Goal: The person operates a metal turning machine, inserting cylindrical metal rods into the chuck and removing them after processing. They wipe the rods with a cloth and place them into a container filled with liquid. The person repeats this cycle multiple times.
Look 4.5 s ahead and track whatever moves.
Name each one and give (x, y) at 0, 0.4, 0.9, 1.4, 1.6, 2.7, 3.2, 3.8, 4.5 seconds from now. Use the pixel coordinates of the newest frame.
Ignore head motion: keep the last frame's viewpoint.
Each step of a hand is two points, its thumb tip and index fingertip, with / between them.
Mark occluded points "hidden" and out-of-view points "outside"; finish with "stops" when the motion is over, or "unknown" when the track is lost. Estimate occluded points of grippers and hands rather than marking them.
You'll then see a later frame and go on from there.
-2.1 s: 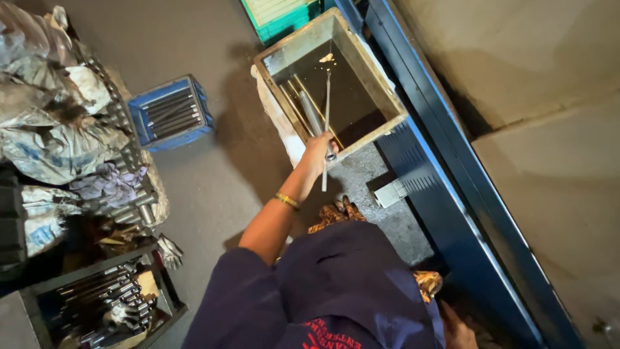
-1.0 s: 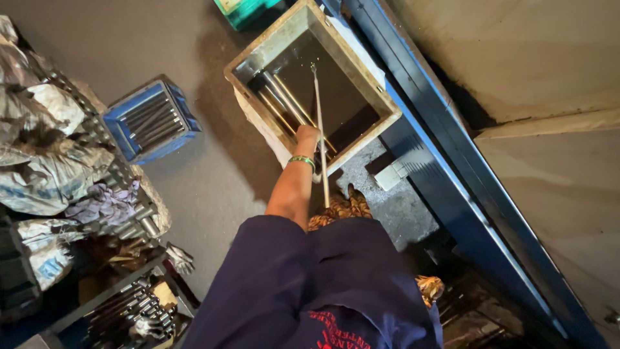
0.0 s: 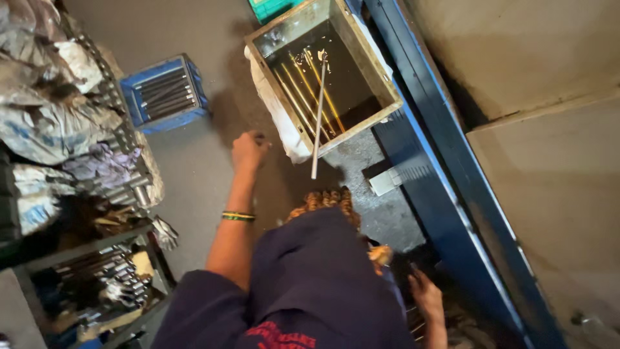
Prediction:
shiny steel tube: (325, 94) (325, 94) (325, 94) (325, 94) (325, 94) (325, 94) (325, 94) (312, 91) outside
left hand: (270, 143)/(262, 133) (217, 161)/(208, 156) (125, 134)/(114, 132) (124, 97)/(121, 100) (141, 77)/(139, 81) (223, 10)/(229, 13) outside outside outside
right hand: (406, 267)/(412, 258) (369, 204)/(371, 193) (299, 139)/(311, 126) (299, 113)/(316, 108) (292, 96)/(307, 91) (291, 87)/(302, 76) (302, 74)/(304, 70) (296, 74)/(300, 78) outside

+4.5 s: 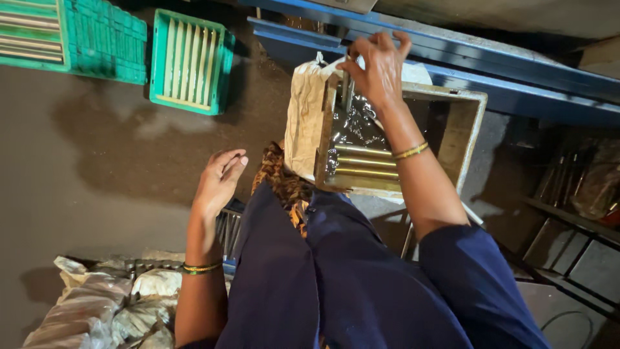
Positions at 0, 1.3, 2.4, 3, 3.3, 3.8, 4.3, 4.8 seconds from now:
shiny steel tube: (348, 90) (340, 69) stops
shiny steel tube: (366, 151) (364, 161) (360, 105) (343, 89) stops
shiny steel tube: (368, 162) (368, 162) (368, 162) (368, 162) (378, 163) (349, 141) (374, 157) (338, 143)
shiny steel tube: (367, 173) (367, 173) (367, 173) (367, 173) (367, 173) (367, 170) (367, 167) (332, 149)
left hand: (243, 160)/(243, 151) (281, 176)/(279, 168) (306, 165)/(302, 155) (284, 175)/(282, 167) (287, 176)/(285, 168) (305, 183)/(302, 174) (377, 176)/(383, 138) (343, 152)/(339, 132)
right hand: (337, 66)/(352, 55) (354, 135)/(344, 118) (353, 111)/(364, 99) (358, 143)/(348, 140) (340, 169)/(338, 168) (349, 150)/(346, 148) (380, 165)/(376, 162) (340, 152)/(337, 148)

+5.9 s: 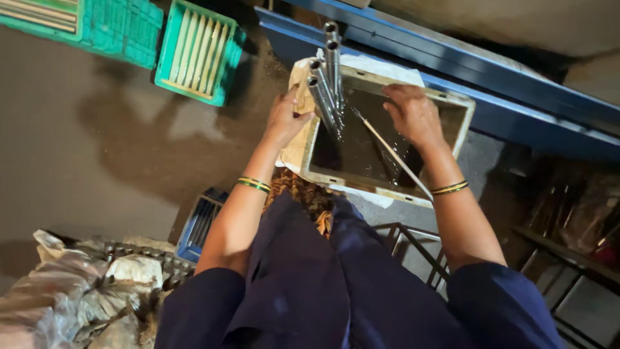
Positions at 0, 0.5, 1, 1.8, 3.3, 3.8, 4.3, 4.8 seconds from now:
left hand: (314, 114)/(298, 82) (344, 159)/(338, 136) (363, 172)/(361, 169) (431, 169)/(435, 163) outside outside outside outside
right hand: (383, 106)/(383, 92) (370, 177)/(383, 158) (390, 193)/(396, 176) (455, 239)/(461, 209) outside outside outside outside

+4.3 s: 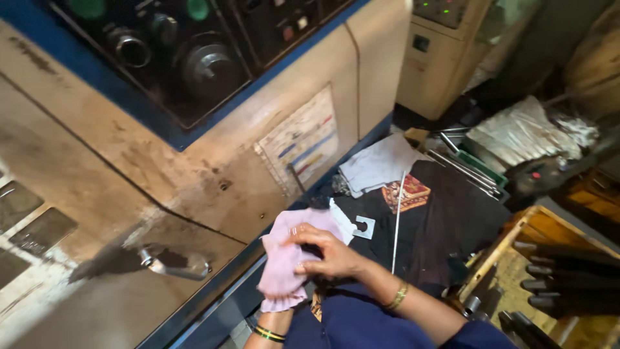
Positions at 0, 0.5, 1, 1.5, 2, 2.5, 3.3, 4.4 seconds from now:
pink cloth: (295, 252) (314, 241) (301, 250) (313, 221) (330, 230) (315, 239) (310, 258) (331, 234)
left hand: (290, 230)/(304, 225) (313, 224)/(307, 226) (302, 222)/(294, 216) (317, 229)/(324, 212) (305, 234)/(310, 223) (304, 242)/(310, 236) (295, 251)/(308, 239) (316, 259)/(331, 247)
right hand: (299, 263)/(289, 240) (314, 254)/(305, 245) (320, 252)/(315, 245) (324, 216)/(317, 207) (317, 256)/(312, 245) (329, 241)/(314, 242) (313, 265)/(301, 236) (334, 228)/(334, 228)

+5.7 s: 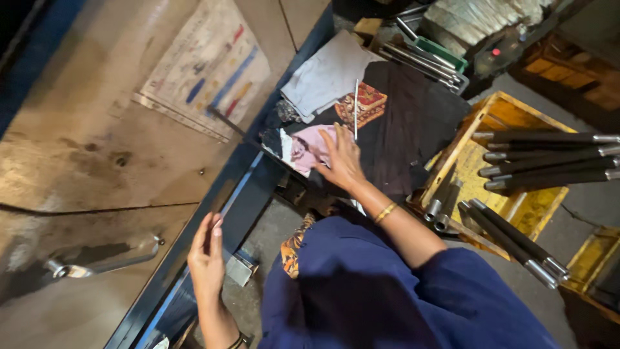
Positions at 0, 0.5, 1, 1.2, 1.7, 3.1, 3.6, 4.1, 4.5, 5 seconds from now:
pink cloth: (313, 147) (315, 143) (314, 140) (314, 140) (309, 142) (168, 271) stops
left hand: (218, 229)/(210, 214) (122, 273)/(112, 272) (61, 249)/(98, 235) (59, 249)/(100, 241) (71, 238)/(100, 234) (116, 214)/(118, 205) (112, 209)/(126, 203) (115, 210)/(125, 205) (117, 207)/(127, 205) (112, 212)/(118, 206)
right hand: (314, 163)/(323, 132) (328, 172)/(328, 162) (309, 167)/(306, 160) (303, 175)/(299, 169) (312, 171)/(307, 167) outside outside outside outside outside

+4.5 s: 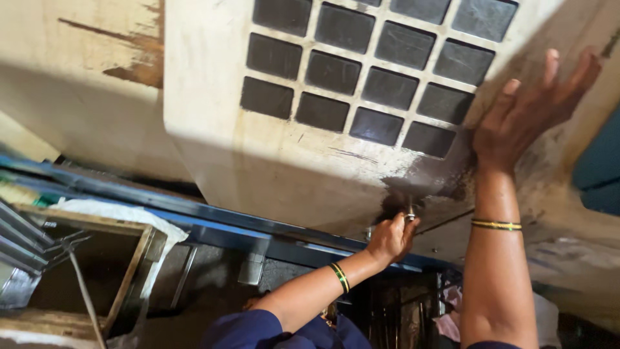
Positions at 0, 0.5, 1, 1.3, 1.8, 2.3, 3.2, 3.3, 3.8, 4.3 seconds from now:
right hand: (516, 89)/(555, 60) (521, 87)/(553, 61) (518, 85)/(546, 62) (516, 82)/(547, 61) (513, 83)/(550, 61) (504, 87)/(544, 71) (511, 88)/(553, 77) (512, 90)/(554, 79) (512, 89)/(560, 78) (513, 89)/(553, 78)

